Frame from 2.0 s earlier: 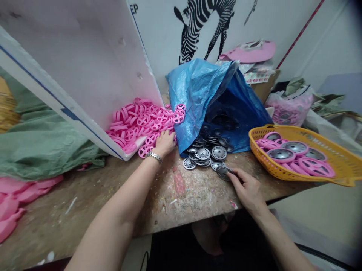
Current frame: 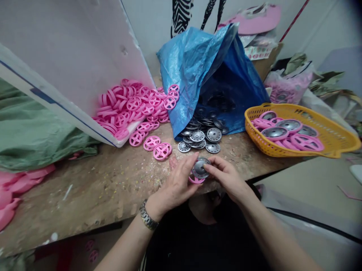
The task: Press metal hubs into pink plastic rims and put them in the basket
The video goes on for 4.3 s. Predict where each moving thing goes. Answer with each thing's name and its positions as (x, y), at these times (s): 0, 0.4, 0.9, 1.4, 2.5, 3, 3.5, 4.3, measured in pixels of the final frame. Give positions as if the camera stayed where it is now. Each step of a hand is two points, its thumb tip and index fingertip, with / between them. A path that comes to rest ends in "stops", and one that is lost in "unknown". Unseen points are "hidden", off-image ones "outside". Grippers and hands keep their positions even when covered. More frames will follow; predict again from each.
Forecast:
silver metal hub: (201, 167) (200, 168) (203, 175) (207, 171) (244, 154) hidden hidden hidden
pink plastic rim: (197, 175) (199, 166) (202, 170) (206, 168) (244, 147) (265, 138) (291, 126) (291, 126)
silver metal hub: (214, 135) (214, 135) (214, 135) (214, 135) (214, 135) (214, 135) (214, 134) (210, 151)
pink plastic rim: (162, 150) (162, 150) (162, 150) (162, 150) (162, 150) (165, 148) (179, 162) (191, 167)
left hand: (200, 181)/(199, 153) (203, 175)/(201, 162) (200, 172)/(203, 173) (206, 177)/(207, 163) (195, 165)/(191, 148) (171, 154)/(160, 143) (185, 166)/(178, 148) (195, 173)/(190, 150)
right hand: (202, 166)/(204, 167) (204, 168)/(205, 159) (204, 173)/(202, 173) (208, 168)/(207, 169) (240, 154)/(242, 150) unknown

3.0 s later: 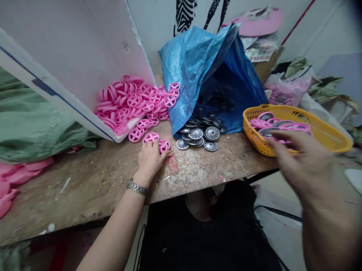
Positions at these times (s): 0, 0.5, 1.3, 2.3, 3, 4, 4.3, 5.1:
pink plastic rim: (261, 137) (286, 126) stops
silver metal hub: (212, 134) (212, 133) (207, 148) (202, 170) (204, 179) (203, 170) (209, 171) (294, 144)
pink plastic rim: (163, 145) (177, 158) (188, 163) (200, 169) (204, 174) (203, 169) (209, 170) (294, 145)
left hand: (169, 151)/(158, 139) (183, 163)/(176, 145) (192, 170)/(188, 147) (197, 161)/(199, 158) (203, 172)/(207, 176) (204, 178)/(204, 166) (208, 181)/(207, 163) (183, 170)/(185, 164)

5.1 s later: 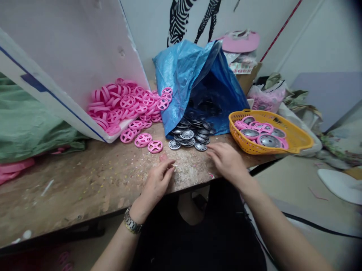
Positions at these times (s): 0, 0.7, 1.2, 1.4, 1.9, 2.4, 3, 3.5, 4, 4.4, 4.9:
silver metal hub: (201, 147) (198, 157) (197, 157) (199, 158) (207, 160) (193, 160) (191, 168) (193, 178) (195, 174) (195, 175) (248, 135)
pink plastic rim: (155, 147) (155, 147) (157, 146) (157, 145) (158, 147) (171, 156) (190, 167) (193, 174) (195, 173) (195, 173) (249, 133)
left hand: (174, 168)/(176, 162) (172, 169)/(176, 164) (160, 150)/(154, 141) (162, 150)/(157, 143) (163, 149)/(158, 143) (170, 154)/(170, 157) (189, 169)/(190, 166) (192, 174)/(193, 178) (196, 179)/(196, 166) (194, 178)/(195, 166) (186, 167)/(188, 161)
right hand: (210, 151)/(206, 147) (199, 160)/(200, 154) (193, 162)/(198, 153) (195, 162)/(197, 152) (205, 159)/(206, 157) (193, 159)/(193, 158) (192, 167)/(191, 162) (192, 178)/(194, 176) (194, 173)/(196, 171) (199, 173)/(198, 173) (251, 138)/(252, 132)

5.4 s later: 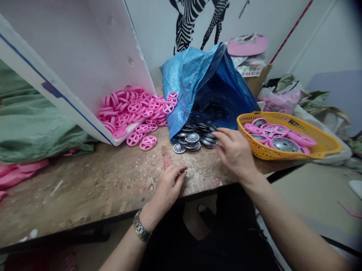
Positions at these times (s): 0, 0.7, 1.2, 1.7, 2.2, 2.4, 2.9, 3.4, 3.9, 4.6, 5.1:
silver metal hub: hidden hidden (202, 158) (198, 157) (192, 169) (192, 167) (188, 173) (193, 179) (193, 176) (198, 178) (223, 162)
pink plastic rim: (148, 142) (149, 141) (150, 141) (170, 156) (188, 177) (187, 171) (188, 171) (193, 175) (193, 175) (198, 176) (223, 158)
left hand: (184, 172)/(188, 169) (155, 148)/(155, 142) (155, 142)/(150, 135) (176, 163)/(167, 143) (189, 182)/(191, 161) (190, 180)/(184, 156) (188, 172)/(189, 170) (191, 176)/(194, 177) (196, 182)/(196, 170) (195, 183)/(194, 164) (187, 169)/(187, 153)
right hand: (217, 141)/(213, 132) (198, 140)/(194, 138) (205, 154)/(203, 155) (201, 157)/(206, 161) (192, 169)/(197, 168) (193, 170)/(194, 160) (194, 174)/(189, 161) (195, 178)/(193, 176) (197, 174)/(195, 173) (196, 178)/(196, 174) (219, 161)/(221, 157)

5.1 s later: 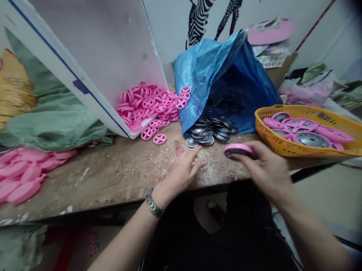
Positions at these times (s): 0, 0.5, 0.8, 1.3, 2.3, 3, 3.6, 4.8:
pink plastic rim: (240, 151) (290, 145) (333, 140) stops
silver metal hub: hidden hidden hidden hidden hidden hidden (205, 135) (203, 162)
pink plastic rim: (160, 139) (161, 136) (163, 140) (182, 155) (187, 160) (187, 161) (187, 161) (198, 164)
left hand: (202, 161)/(201, 146) (168, 140)/(160, 134) (168, 142)/(163, 137) (188, 159)/(181, 143) (192, 166)/(184, 148) (193, 167)/(185, 149) (193, 166)/(186, 149) (195, 159)/(202, 157)
right hand: (235, 153)/(237, 150) (267, 133)/(262, 129) (217, 139)/(211, 138) (204, 130)/(200, 129) (193, 130)/(194, 130) (198, 138)/(198, 135) (203, 136)/(207, 130) (204, 160)/(203, 157)

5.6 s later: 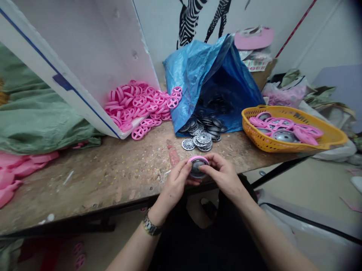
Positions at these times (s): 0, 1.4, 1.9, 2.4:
silver metal hub: (198, 169) (201, 165) (202, 166) (211, 168)
pink plastic rim: (198, 166) (201, 165) (202, 164) (210, 167)
left hand: (193, 163)/(199, 161) (199, 168)/(200, 159) (201, 169)/(202, 160) (208, 173)/(205, 156)
right hand: (199, 166)/(200, 163) (202, 167)/(201, 163) (204, 172)/(203, 164) (209, 166)/(207, 166)

